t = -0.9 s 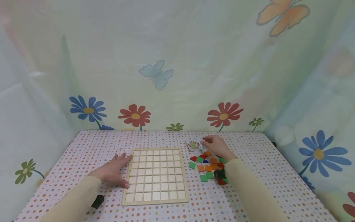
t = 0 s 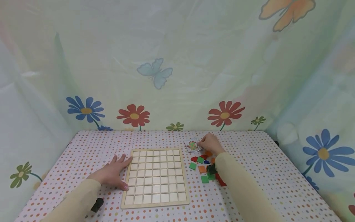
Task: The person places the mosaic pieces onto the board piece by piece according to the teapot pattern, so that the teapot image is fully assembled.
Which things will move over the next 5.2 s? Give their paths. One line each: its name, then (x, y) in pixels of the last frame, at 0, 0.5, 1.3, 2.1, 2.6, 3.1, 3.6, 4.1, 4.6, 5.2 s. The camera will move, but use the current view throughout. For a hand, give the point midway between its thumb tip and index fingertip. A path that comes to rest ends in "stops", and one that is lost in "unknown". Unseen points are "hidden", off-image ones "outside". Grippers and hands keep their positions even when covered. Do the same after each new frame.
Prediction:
blue semicircle tile: (206, 162) (206, 162) (206, 162) (206, 162) (206, 162) (206, 162) (194, 153) (167, 151) (156, 152) (155, 154)
right hand: (207, 146) (205, 153) (204, 153) (215, 160) (215, 163) (215, 163) (203, 155) (176, 153) (166, 154) (165, 156)

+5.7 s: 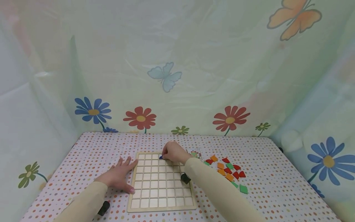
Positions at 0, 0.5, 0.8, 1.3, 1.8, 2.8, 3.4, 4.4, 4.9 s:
red quarter-circle tile: (199, 164) (199, 164) (199, 164) (199, 164) (199, 164) (200, 164) (203, 161) (157, 162) (155, 163)
right hand: (171, 158) (179, 150) (205, 150) (220, 159) (213, 164) (209, 166) (211, 163) (167, 162) (164, 164)

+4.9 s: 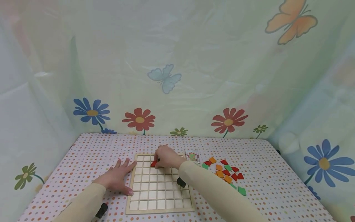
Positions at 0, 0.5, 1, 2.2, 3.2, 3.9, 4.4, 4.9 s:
orange square tile: (212, 160) (212, 160) (212, 160) (212, 160) (213, 160) (194, 158) (168, 162) (163, 163)
right hand: (163, 165) (163, 162) (163, 162) (223, 158) (223, 160) (203, 159) (178, 164) (173, 165)

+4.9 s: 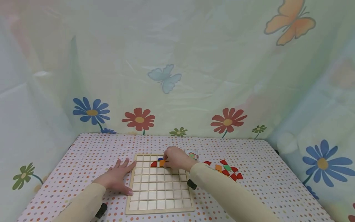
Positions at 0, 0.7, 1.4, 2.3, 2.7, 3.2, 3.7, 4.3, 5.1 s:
red quarter-circle tile: (207, 163) (207, 163) (207, 163) (207, 163) (207, 163) (208, 163) (209, 163) (195, 158) (169, 163)
right hand: (172, 165) (170, 166) (170, 164) (211, 157) (220, 161) (215, 164) (215, 165) (201, 161) (175, 166)

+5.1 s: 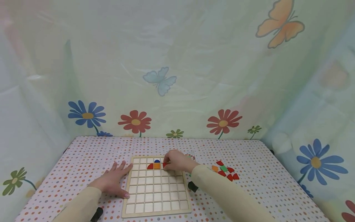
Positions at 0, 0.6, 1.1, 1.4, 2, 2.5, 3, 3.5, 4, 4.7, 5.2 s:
green square tile: (224, 168) (224, 168) (224, 168) (224, 168) (224, 168) (224, 168) (224, 168) (224, 168) (224, 168) (225, 167) (203, 164)
right hand: (172, 167) (170, 168) (171, 166) (172, 166) (174, 163) (197, 160) (223, 159) (227, 163) (232, 169) (234, 168) (212, 165)

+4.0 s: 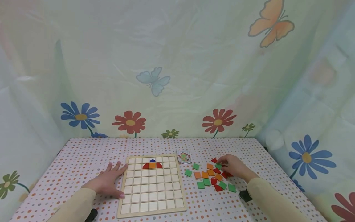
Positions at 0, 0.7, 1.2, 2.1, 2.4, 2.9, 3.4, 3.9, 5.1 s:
green square tile: (219, 166) (219, 165) (198, 162) (147, 172) stops
right hand: (227, 166) (229, 165) (207, 164) (158, 173) (157, 174) (155, 174) (155, 172) (155, 173) (205, 163)

